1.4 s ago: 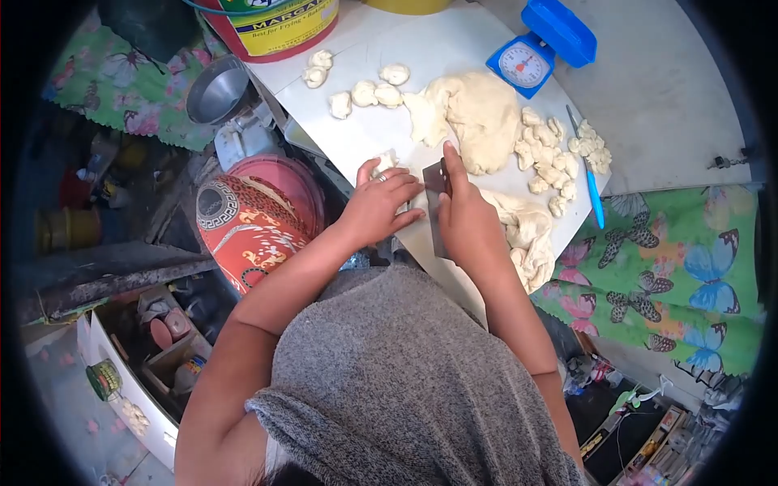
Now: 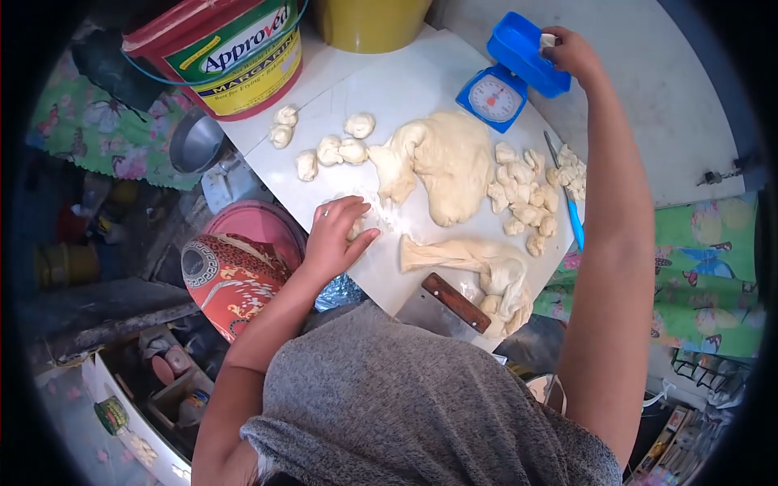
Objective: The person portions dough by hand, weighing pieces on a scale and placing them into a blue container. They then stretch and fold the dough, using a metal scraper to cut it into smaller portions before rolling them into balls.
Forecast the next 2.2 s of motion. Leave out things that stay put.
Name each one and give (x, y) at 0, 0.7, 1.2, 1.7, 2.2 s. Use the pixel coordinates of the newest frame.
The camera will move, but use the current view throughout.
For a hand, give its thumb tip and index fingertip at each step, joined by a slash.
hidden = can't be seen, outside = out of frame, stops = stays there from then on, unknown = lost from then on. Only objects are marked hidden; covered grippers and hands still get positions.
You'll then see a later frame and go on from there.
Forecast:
small cut dough piece: (547, 43) (536, 63) (530, 39) (520, 48) (508, 51)
right hand: (540, 44)/(543, 37) (544, 52)/(545, 39) (524, 44)/(523, 29) (528, 45)/(530, 23) (508, 61)/(506, 30)

